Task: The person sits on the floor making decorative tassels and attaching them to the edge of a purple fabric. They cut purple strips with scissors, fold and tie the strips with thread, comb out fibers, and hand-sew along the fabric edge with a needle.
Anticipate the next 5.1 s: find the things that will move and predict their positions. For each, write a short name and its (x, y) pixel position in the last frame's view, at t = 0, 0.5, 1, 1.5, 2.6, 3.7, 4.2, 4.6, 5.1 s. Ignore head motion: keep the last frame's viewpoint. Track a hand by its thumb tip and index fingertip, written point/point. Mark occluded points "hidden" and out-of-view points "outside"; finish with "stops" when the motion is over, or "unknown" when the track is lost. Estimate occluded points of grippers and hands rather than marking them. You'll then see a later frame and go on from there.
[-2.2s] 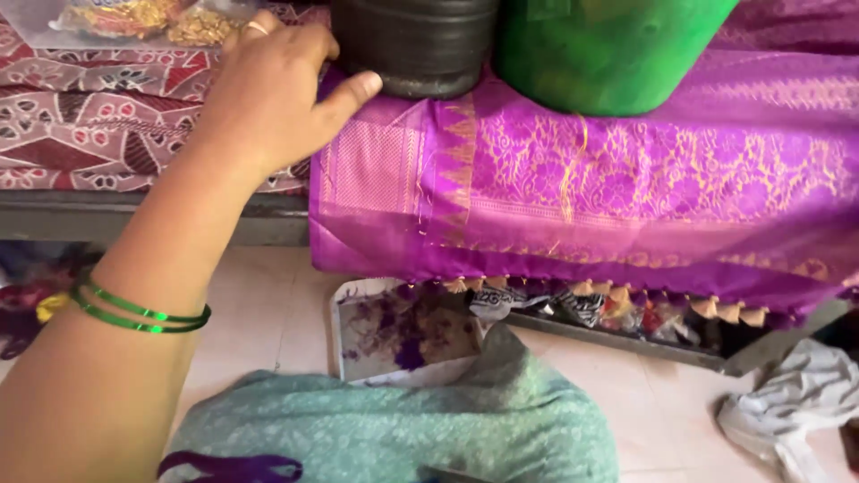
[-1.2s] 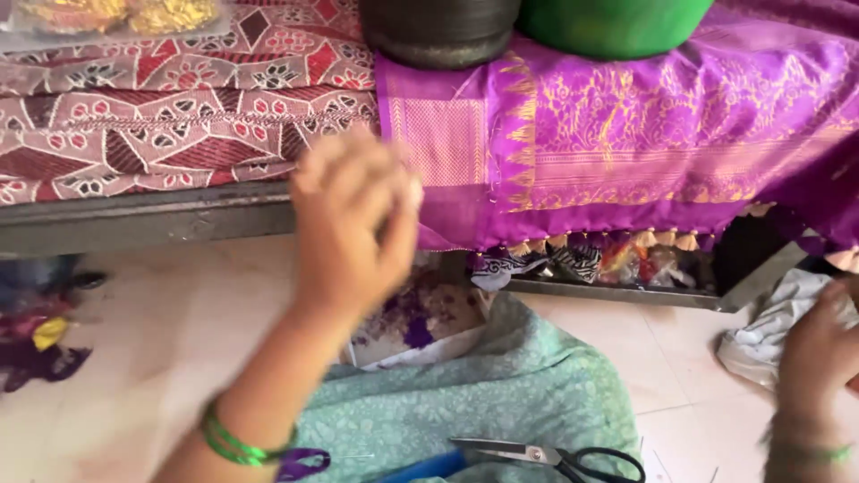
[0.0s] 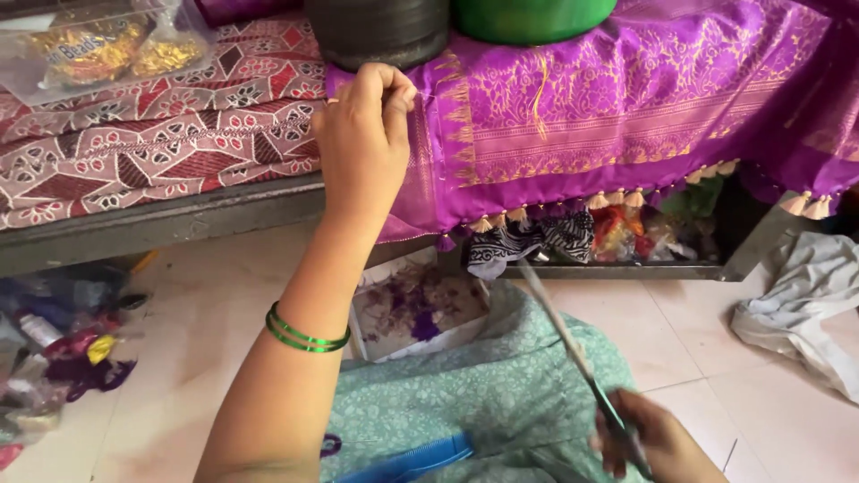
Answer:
black-handled scissors: (588, 373) (481, 225) (480, 216) (511, 299) (561, 379) stops
purple thread bundle with needle: (330, 444) (330, 444) (330, 444) (330, 444) (330, 444) (225, 425) (261, 440) (438, 340) (468, 350)
left hand: (407, 87)/(397, 91) (408, 86)/(402, 89) (404, 85)/(397, 88) (402, 158)/(403, 160) (460, 229)/(469, 242) (332, 414)/(338, 399) (411, 398)/(405, 392) (462, 367)/(461, 363) (415, 359)/(414, 336)
right hand: (607, 435)/(599, 417) (527, 286)/(501, 291) (535, 272)/(505, 284) (533, 364)/(542, 349) (588, 429)/(583, 406) (478, 400)/(474, 383) (452, 398)/(440, 381) (519, 264)/(513, 266) (510, 319)/(495, 316)

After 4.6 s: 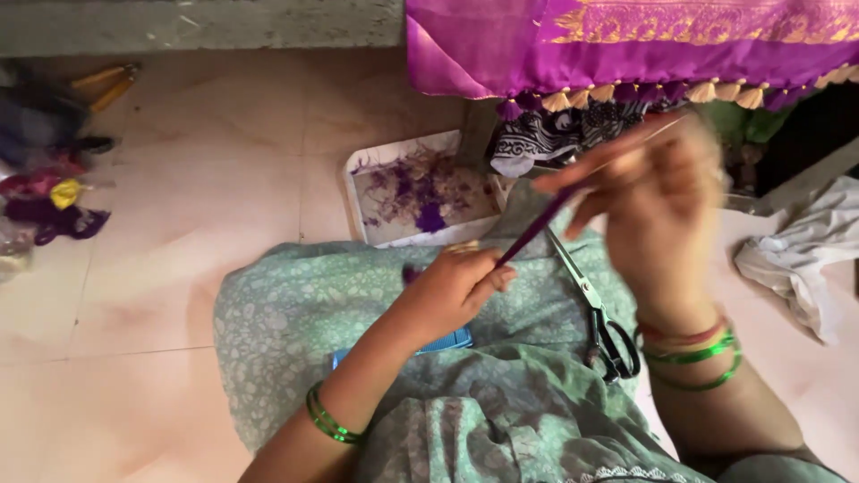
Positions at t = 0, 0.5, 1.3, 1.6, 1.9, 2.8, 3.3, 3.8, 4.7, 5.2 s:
blue comb: (423, 345) (423, 345) (399, 343) (550, 314) (593, 379) (624, 258) (686, 247) (679, 252) (640, 274) (687, 261)
purple thread bundle with needle: (530, 235) (572, 243) (455, 198) (820, 157) outside (610, 270) (617, 268) (616, 267) (600, 266) (596, 267)
left hand: (506, 276)/(502, 271) (456, 261)/(456, 237) (409, 176)/(411, 171) (671, 159)/(681, 157) (822, 165)/(836, 160) (512, 274)/(517, 282) (514, 275)/(519, 280) (514, 279)/(519, 287) (502, 279)/(507, 288) (490, 275)/(496, 283)
right hand: (624, 156)/(616, 157) (594, 224)/(578, 218) (475, 344)/(456, 324) (613, 346)/(602, 315) (666, 395)/(649, 360) (661, 297)/(668, 293) (681, 300)/(685, 304) (674, 298)/(680, 304) (672, 309)/(683, 308) (695, 325)/(696, 321)

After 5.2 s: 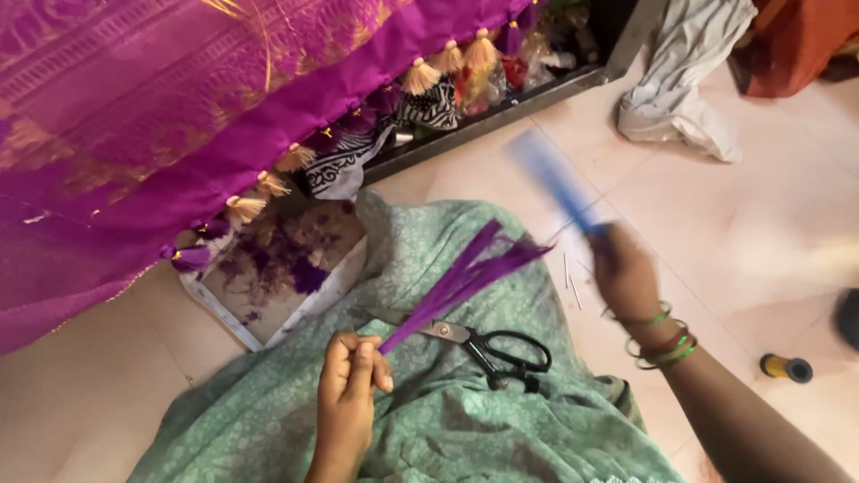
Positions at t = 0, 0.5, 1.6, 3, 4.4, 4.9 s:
blue comb: (554, 181) (520, 225) (431, 412) (421, 392) stops
purple thread bundle with needle: (454, 284) (434, 288) (208, 439) (309, 208) (310, 353) (335, 196)
left hand: (365, 344)/(377, 345) (337, 353)/(348, 354) (258, 384)/(242, 365) (344, 327)/(349, 331) (263, 307)/(230, 306) (342, 309)/(348, 315)
right hand: (589, 247)/(588, 242) (565, 259)/(571, 255) (455, 397)/(438, 362) unknown

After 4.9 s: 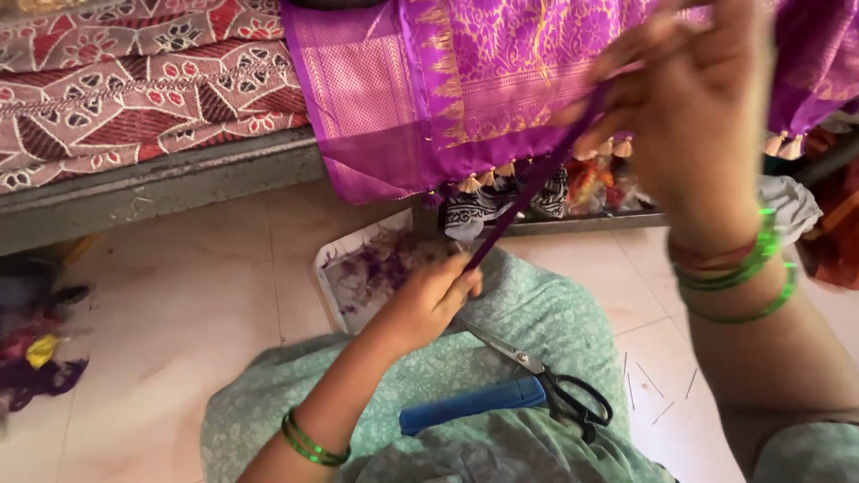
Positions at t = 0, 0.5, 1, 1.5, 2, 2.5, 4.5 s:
blue comb: (472, 404) (472, 404) (472, 404) (470, 391) (555, 384) (707, 300) (550, 311)
purple thread bundle with needle: (537, 181) (576, 227) (468, 266) (376, 299) (678, 186) (546, 322) hidden
left hand: (475, 276)/(471, 287) (442, 269)/(441, 251) (480, 278)/(487, 262) (282, 225)/(301, 211) (669, 146)/(667, 148) (468, 354)/(480, 360) (176, 386)/(180, 374)
right hand: (660, 22)/outside (649, 129)/(631, 130) (495, 283)/(474, 262) (525, 386)/(521, 374) (585, 394)/(586, 381) (693, 324)/(694, 305) (563, 320)/(548, 300)

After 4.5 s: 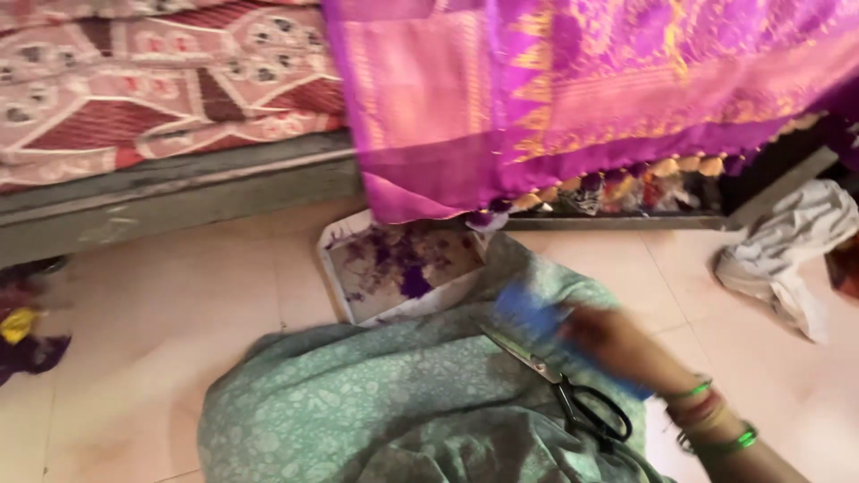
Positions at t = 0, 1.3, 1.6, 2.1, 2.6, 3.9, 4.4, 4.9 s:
blue comb: (557, 333) (461, 402) stops
purple thread bundle with needle: hidden (586, 286) hidden hidden hidden (477, 319) (677, 134) (645, 232)
purple saree with gold pattern: (604, 94) (604, 94) (636, 115) (628, 139) (636, 139) (633, 127) (635, 140) (633, 112)
left hand: (115, 440)/(120, 424) (458, 281)/(453, 259) (484, 287)/(494, 282) (485, 309)/(488, 291) (487, 302)/(500, 300) (469, 272)/(492, 258) (466, 261)/(484, 258) (467, 265)/(476, 257)
right hand: (566, 336)/(552, 312) (602, 270)/(581, 267) (503, 282)/(495, 288) (513, 296)/(504, 294) (495, 304)/(490, 300) (537, 230)/(540, 232) unknown

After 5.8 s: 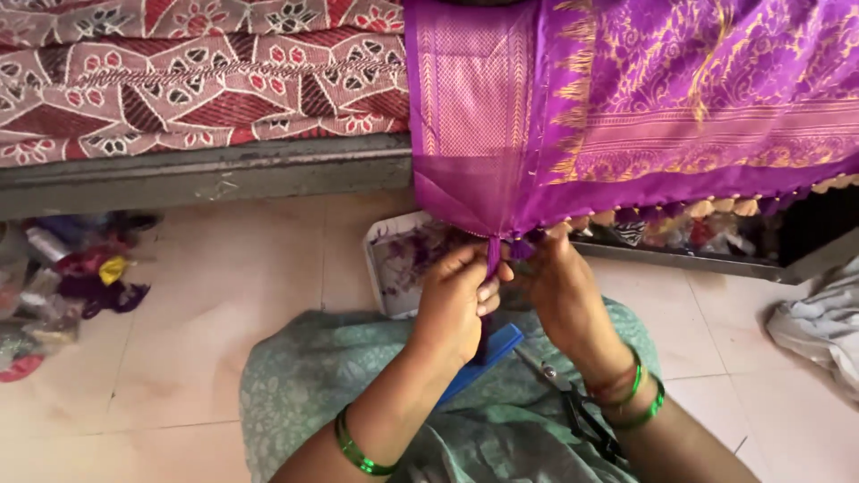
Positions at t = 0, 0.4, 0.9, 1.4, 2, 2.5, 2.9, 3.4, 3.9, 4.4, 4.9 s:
blue comb: (481, 362) (481, 362) (440, 373) (459, 364) (544, 273) (562, 266) (563, 253) (450, 410) (459, 426) stops
purple thread bundle with needle: (493, 268) (489, 270) (485, 273) (462, 278) (465, 288) (466, 305) (462, 285) (491, 269) (502, 281) (514, 294) (494, 291)
purple saree with gold pattern: (638, 121) (639, 117) (610, 148) (609, 135) (612, 115) (608, 106) (618, 104) (628, 113) (689, 119) (685, 118) (682, 105)
left hand: (488, 260)/(502, 255) (475, 250)/(473, 230) (499, 229)/(500, 222) (496, 229)/(503, 219) (496, 229)/(499, 236) (489, 228)/(493, 225) (490, 226)/(493, 223) (496, 264)/(501, 265) (515, 293)/(497, 271) (506, 262)/(515, 258) (505, 258)/(506, 251)
right hand: (559, 240)/(524, 236) (502, 236)/(499, 225) (508, 334)/(511, 321) (502, 360)/(478, 346) (578, 269)/(548, 259) (574, 268)/(550, 261) (560, 266)/(543, 251) (497, 409)/(487, 381) (519, 247)/(512, 230) (530, 297)/(523, 302) (688, 122)/(707, 124)

